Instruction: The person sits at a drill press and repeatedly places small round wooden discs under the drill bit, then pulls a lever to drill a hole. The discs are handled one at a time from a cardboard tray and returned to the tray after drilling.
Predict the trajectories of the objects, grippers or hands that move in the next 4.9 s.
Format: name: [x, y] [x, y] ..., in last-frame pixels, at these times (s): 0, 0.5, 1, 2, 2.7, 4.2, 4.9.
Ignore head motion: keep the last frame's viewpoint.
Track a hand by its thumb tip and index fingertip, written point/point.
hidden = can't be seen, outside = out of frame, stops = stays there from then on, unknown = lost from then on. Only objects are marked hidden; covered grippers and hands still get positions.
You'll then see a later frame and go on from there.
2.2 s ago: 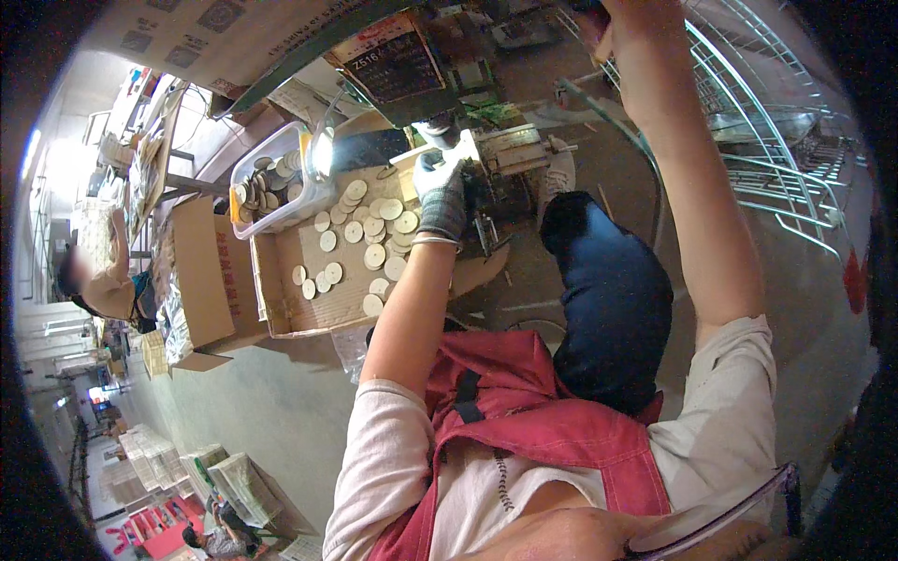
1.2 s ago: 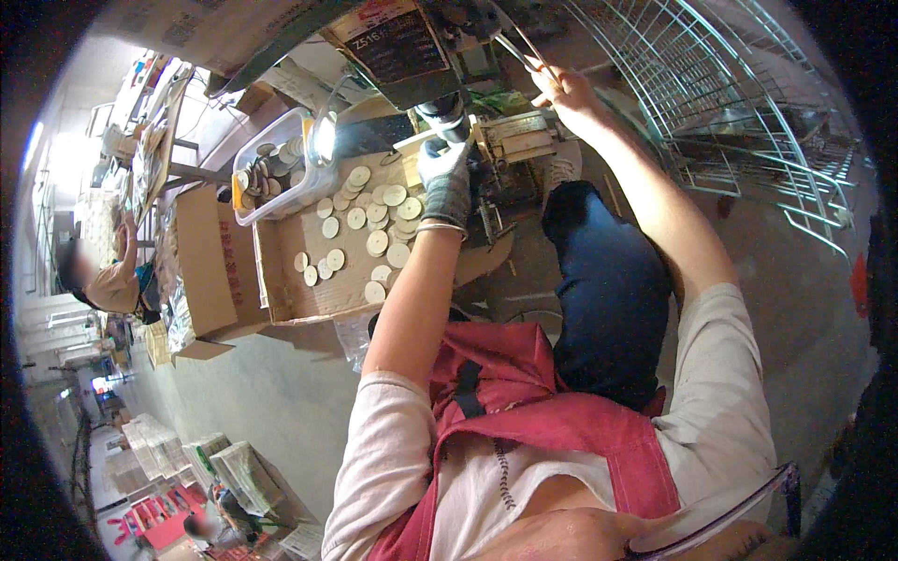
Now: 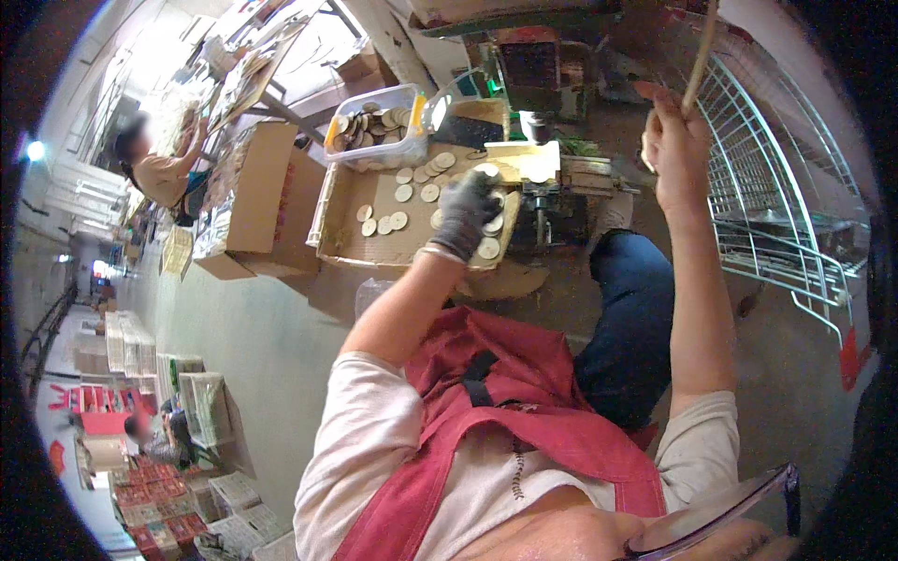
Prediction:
thin wooden stick: [697, 73] [680, 64] [658, 64] [669, 66] [677, 69] [695, 94] [710, 99]
drill press lever: [636, 87] [619, 85] [601, 87] [611, 92] [622, 95] [644, 107] [656, 109]
stack of wooden discs: hidden hidden [369, 230] [382, 231] [377, 221] [426, 176] [486, 173]
left hand: [479, 170]/[485, 175] [358, 194]/[355, 196] [376, 233]/[360, 225] [386, 230]/[375, 222] [384, 216]/[371, 211] [436, 178]/[429, 171] [496, 179]/[488, 177]
right hand: [656, 90]/[637, 89] [640, 84]/[623, 86] [622, 83]/[603, 88] [635, 88]/[616, 92] [642, 90]/[628, 101] [664, 107]/[649, 112] [678, 110]/[658, 114]

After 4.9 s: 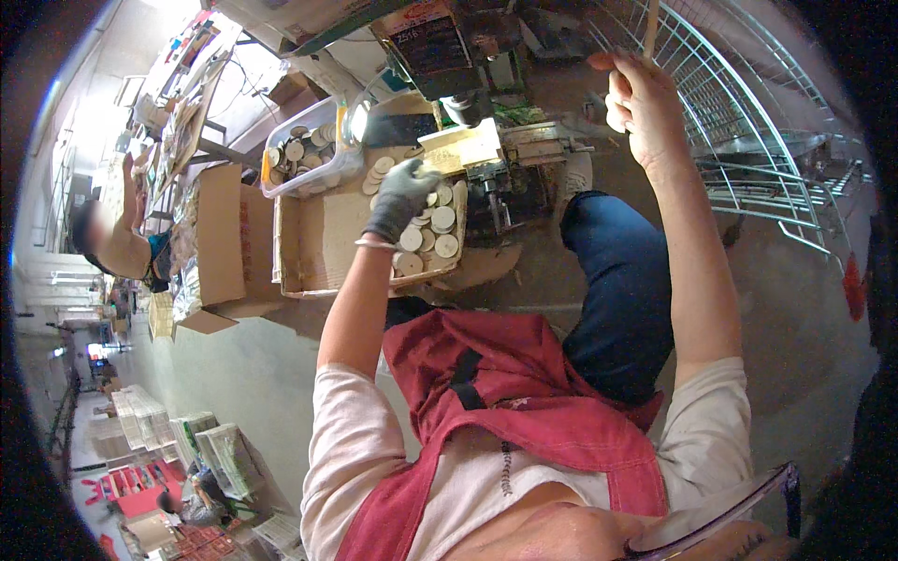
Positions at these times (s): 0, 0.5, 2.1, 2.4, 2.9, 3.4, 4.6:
thin wooden stick: [651, 35] [646, 34] [649, 42] [650, 42] [642, 42] [623, 36] [620, 28]
drill press lever: [592, 59] [589, 57] [587, 55] [586, 56] [582, 56] [564, 53] [553, 45]
stack of wooden discs: [429, 168] [462, 144] [478, 141] stops
left hand: [440, 172]/[433, 171] [473, 144]/[463, 135] [485, 158]/[469, 145] [483, 156]/[466, 141] [483, 149]/[471, 136] [472, 145]/[473, 144] [489, 152]/[479, 144]
right hand: [617, 55]/[596, 63] [613, 51]/[591, 62] [615, 51]/[592, 63] [616, 49]/[588, 60] [610, 49]/[583, 59] [590, 45]/[565, 59] [587, 36]/[555, 52]

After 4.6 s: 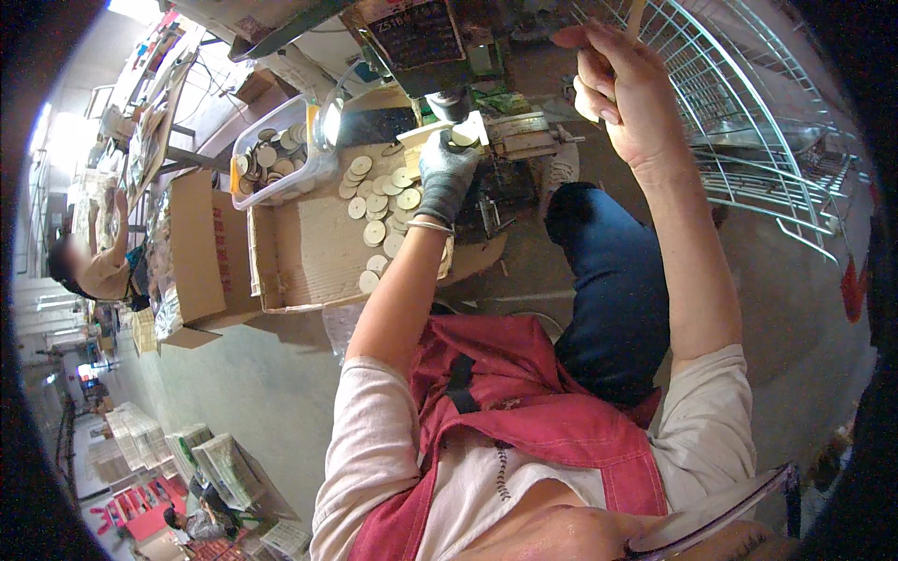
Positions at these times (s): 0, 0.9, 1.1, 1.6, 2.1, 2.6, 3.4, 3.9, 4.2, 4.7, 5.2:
thin wooden stick: [634, 22] hidden hidden hidden [671, 52] [551, 59] [612, 38] [681, 23] outside [635, 2] [634, 9]
drill press lever: [557, 36] hidden hidden [592, 2] [575, 58] [531, 66] [614, 5] [597, 23] [561, 36] [545, 40] [540, 43]
stack of wooden discs: [463, 136] [464, 133] [462, 134] [460, 135] [463, 135] [457, 136] [465, 129] [453, 150] [337, 185] hidden hidden
left hand: [474, 148]/[462, 139] [464, 143]/[461, 133] [462, 145]/[458, 136] [462, 144]/[460, 135] [462, 143]/[458, 136] [461, 141]/[458, 136] [462, 137]/[460, 130] [459, 140]/[462, 143] [329, 186]/[339, 196] [364, 176]/[361, 174] [378, 179]/[375, 176]
right hand: [596, 29]/[559, 45] outside outside outside [616, 64]/[583, 63] [550, 95]/[542, 85] outside [616, 27]/[588, 24] [588, 39]/[557, 41] [575, 40]/[548, 46] [572, 43]/[541, 48]

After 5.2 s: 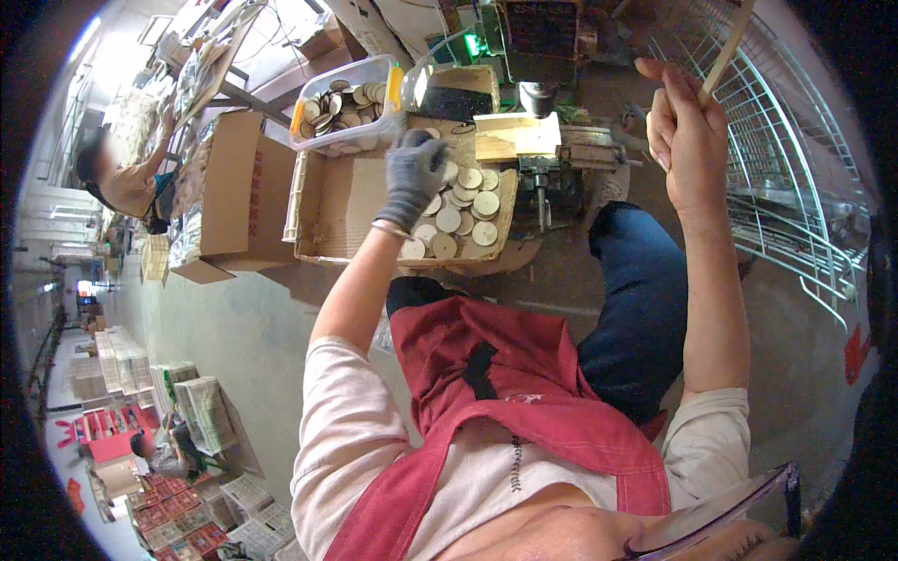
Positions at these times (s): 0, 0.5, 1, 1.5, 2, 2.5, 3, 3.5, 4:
thin wooden stick: [724, 59] [718, 65] [714, 75] [721, 80] [711, 76] [707, 76] [712, 77] stops
stack of wooden discs: hidden hidden hidden hidden [485, 203] [474, 230] [417, 239] [420, 243] [395, 211]
left hand: [443, 152]/[441, 149] [365, 131]/[360, 120] [479, 218]/[493, 192] [413, 188]/[421, 173] [485, 211]/[485, 188] [478, 232]/[471, 218] [420, 244]/[411, 224] [425, 251]/[411, 233] [401, 226]/[386, 208]
right hand: [668, 72]/[640, 69] [670, 73]/[638, 67] [674, 73]/[638, 72] [679, 73]/[651, 83] [673, 78]/[640, 77] [684, 88]/[657, 89] [673, 72]/[641, 80] [671, 73]/[634, 72] [670, 71]/[634, 72]

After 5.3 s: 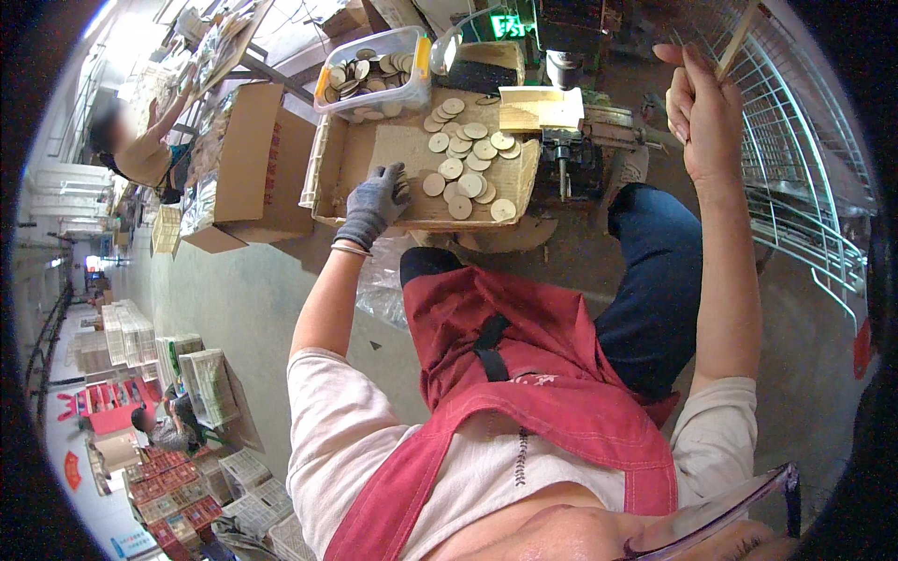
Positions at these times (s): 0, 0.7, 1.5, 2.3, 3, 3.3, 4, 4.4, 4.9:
thin wooden stick: [735, 45] [749, 53] [485, 129] [564, 155] [568, 165] [711, 125] [727, 136] [736, 136] [730, 129]
stack of wooden discs: [398, 188] [401, 166] [481, 183] [473, 199] [531, 121] [539, 106] [550, 99] stops
single round wooden disc: hidden hidden hidden hidden hidden hidden hidden [454, 114] [406, 149]
left hand: [407, 194]/[399, 165] [411, 174]/[403, 158] [455, 170]/[476, 180] [462, 190]/[478, 197] [529, 113]/[530, 118] [542, 103]/[535, 102] [551, 110]/[539, 97] [459, 131]/[449, 123] [532, 123]/[532, 121]
right hand: [688, 49]/[660, 56] [671, 57]/[643, 54] [524, 180]/[531, 169] [562, 177]/[553, 180] [571, 193]/[561, 194] [703, 191]/[684, 179] [730, 180]/[706, 165] stops

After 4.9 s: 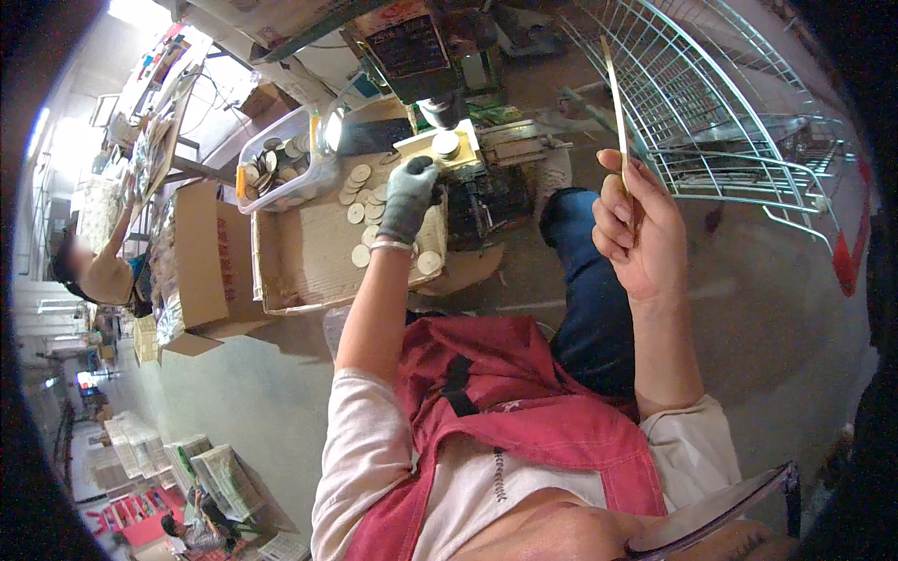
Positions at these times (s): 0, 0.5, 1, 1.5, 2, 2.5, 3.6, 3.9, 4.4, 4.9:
thin wooden stick: [617, 112] [631, 112] [629, 113] [564, 63] [477, 112] [478, 111] [472, 96] [476, 94] [538, 63] hidden
stack of wooden discs: [446, 143] [458, 140] [459, 139] [459, 136] [457, 138] [457, 138] [455, 139] [458, 137] stops
single round wooden disc: [328, 229] [302, 270] stops
left hand: [437, 167]/[439, 164] [459, 158]/[449, 158] [457, 157]/[457, 158] [452, 151]/[453, 157] [461, 156]/[451, 152] [470, 150]/[452, 141] [468, 153]/[448, 145] [462, 151]/[451, 142] [456, 148]/[452, 143] [459, 143]/[460, 140]
right hand: [638, 167]/[608, 157] [648, 167]/[616, 157] [647, 168]/[614, 157] [558, 109]/[574, 121] [465, 134]/[475, 142] [457, 133]/[475, 144] [456, 134]/[472, 143] [461, 132]/[475, 139] [501, 99]/[502, 109] outside

